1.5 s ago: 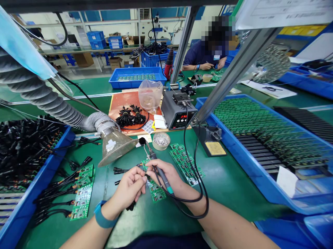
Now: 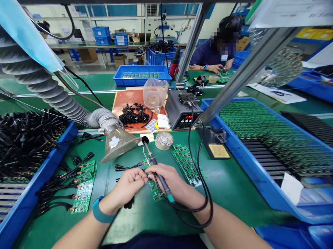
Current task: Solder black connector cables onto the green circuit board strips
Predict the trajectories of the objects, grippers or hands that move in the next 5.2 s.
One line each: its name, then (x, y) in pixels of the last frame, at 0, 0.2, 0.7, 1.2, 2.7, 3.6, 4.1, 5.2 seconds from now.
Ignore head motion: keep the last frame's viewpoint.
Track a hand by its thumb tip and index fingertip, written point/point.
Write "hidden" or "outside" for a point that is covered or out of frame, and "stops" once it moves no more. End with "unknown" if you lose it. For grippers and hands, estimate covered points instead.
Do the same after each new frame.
soldering iron with teal and black handle: (161, 178) (162, 178) (163, 177) (162, 178) (164, 177) (164, 175) (164, 175) (190, 177)
black connector cable: (134, 192) (134, 193) (142, 181) (143, 179) (141, 188) (142, 184) (142, 184) (150, 208)
left hand: (152, 178)/(145, 182) (151, 175)/(145, 180) (148, 178)/(148, 181) (149, 175)/(147, 179) (151, 173)/(146, 174) (149, 171)/(144, 173) (149, 171)/(144, 174) (161, 204)/(154, 187)
right hand: (150, 175)/(145, 175) (151, 172)/(145, 173) (150, 173)/(148, 169) (150, 173)/(146, 171) (151, 171)/(148, 165) (150, 172)/(149, 165) (151, 171)/(149, 165) (177, 167)/(176, 154)

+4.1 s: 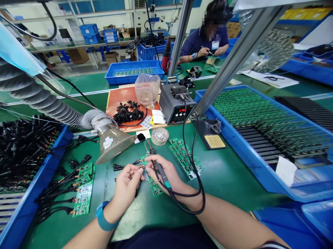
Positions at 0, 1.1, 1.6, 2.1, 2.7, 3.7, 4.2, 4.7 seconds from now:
soldering iron with teal and black handle: (161, 171) (185, 170) (196, 208) (194, 201) (189, 209) (180, 206) stops
black connector cable: (139, 182) (143, 205) (142, 193) (142, 182) stops
left hand: (145, 168)/(141, 172) (154, 200)/(148, 183) (145, 182)/(143, 187) (145, 182)/(145, 185) stops
right hand: (147, 168)/(145, 162) (172, 162)/(170, 149) (174, 195)/(171, 186) (177, 190)/(175, 185) (169, 194)/(166, 191) (160, 193)/(159, 186) stops

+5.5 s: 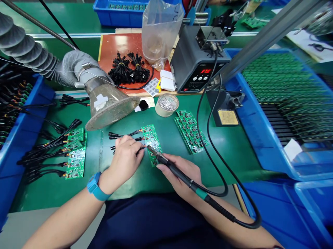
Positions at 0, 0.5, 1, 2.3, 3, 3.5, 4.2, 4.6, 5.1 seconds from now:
soldering iron with teal and black handle: (183, 178) (184, 178) (184, 178) (185, 179) (188, 178) (188, 177) (187, 176) (193, 175) (197, 170)
right hand: (160, 165)/(161, 157) (161, 165)/(162, 158) (160, 164)/(160, 157) (162, 164)/(162, 157) (165, 163)/(165, 157) (165, 161)/(165, 157) (164, 160)/(164, 156) (169, 159)/(169, 155) (174, 156)/(173, 152)

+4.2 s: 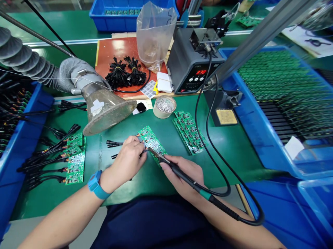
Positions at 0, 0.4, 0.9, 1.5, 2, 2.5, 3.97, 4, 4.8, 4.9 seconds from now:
soldering iron with teal and black handle: (186, 178) (191, 178) (196, 173) (195, 167) (191, 165) (189, 166) (198, 165) (198, 165) (191, 164) (190, 164)
left hand: (146, 151)/(142, 158) (146, 151)/(143, 159) (147, 152)/(145, 157) (145, 156)/(150, 150) (147, 156)/(149, 150) (146, 156)/(150, 151) (145, 154)/(149, 146) (145, 154)/(149, 145) (146, 151)/(148, 150) (146, 151)/(148, 148)
right hand: (163, 163)/(163, 159) (167, 162)/(167, 157) (172, 159)/(172, 154) (172, 156)/(170, 155) (169, 155)/(167, 155) (167, 156)/(165, 155) (174, 153)/(172, 149) (174, 153)/(172, 149) (170, 155)/(167, 152) (169, 155)/(166, 152)

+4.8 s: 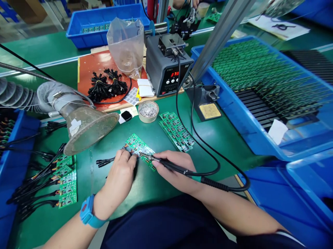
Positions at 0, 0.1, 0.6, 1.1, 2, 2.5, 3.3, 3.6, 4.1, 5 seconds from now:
soldering iron with teal and black handle: (176, 168) (175, 167) (173, 167) (171, 167) (182, 154) (177, 155) (175, 153) (175, 148) (179, 143) (152, 148)
black connector cable: (131, 158) (130, 159) (130, 158) (131, 157) (130, 155) (125, 152) (119, 162) stops
black connector cable: hidden hidden hidden hidden hidden hidden (42, 136) (57, 124) (13, 213) (128, 178)
left hand: (135, 160)/(138, 158) (135, 160)/(138, 156) (134, 161)/(140, 156) (134, 161)/(138, 155) (134, 161)/(138, 155) (131, 156)/(133, 152) (36, 138)/(44, 138) (62, 116)/(57, 113) outside/(10, 170) (132, 155)/(134, 156)
right hand: (155, 162)/(152, 159) (154, 162)/(151, 159) (152, 161)/(150, 160) (152, 162)/(150, 161) (161, 147)/(159, 144) (161, 146)/(158, 139) (159, 145)/(159, 136) (162, 142)/(162, 134) (149, 136)/(145, 113) (133, 150)/(130, 141)

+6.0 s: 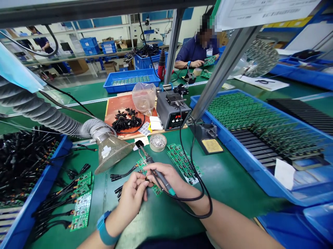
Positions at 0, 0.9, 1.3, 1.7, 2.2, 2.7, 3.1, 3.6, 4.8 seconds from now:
soldering iron with teal and black handle: (161, 178) (158, 177) (161, 175) (160, 177) (169, 200) (188, 211) (185, 222) (179, 225) (172, 226)
black connector cable: (144, 188) (142, 196) (140, 193) (144, 186) (138, 190) (140, 196) stops
left hand: (148, 179)/(146, 181) (143, 175)/(144, 179) (145, 176)/(143, 175) (150, 178)/(146, 179) (141, 189)/(143, 189) (144, 194)/(143, 198) stops
right hand: (147, 179)/(143, 172) (142, 176)/(144, 168) (149, 173)/(146, 164) (154, 177)/(144, 167) (164, 196)/(154, 186) (175, 206)/(167, 187) (165, 208)/(162, 203) (159, 210)/(157, 202) (159, 212)/(155, 206)

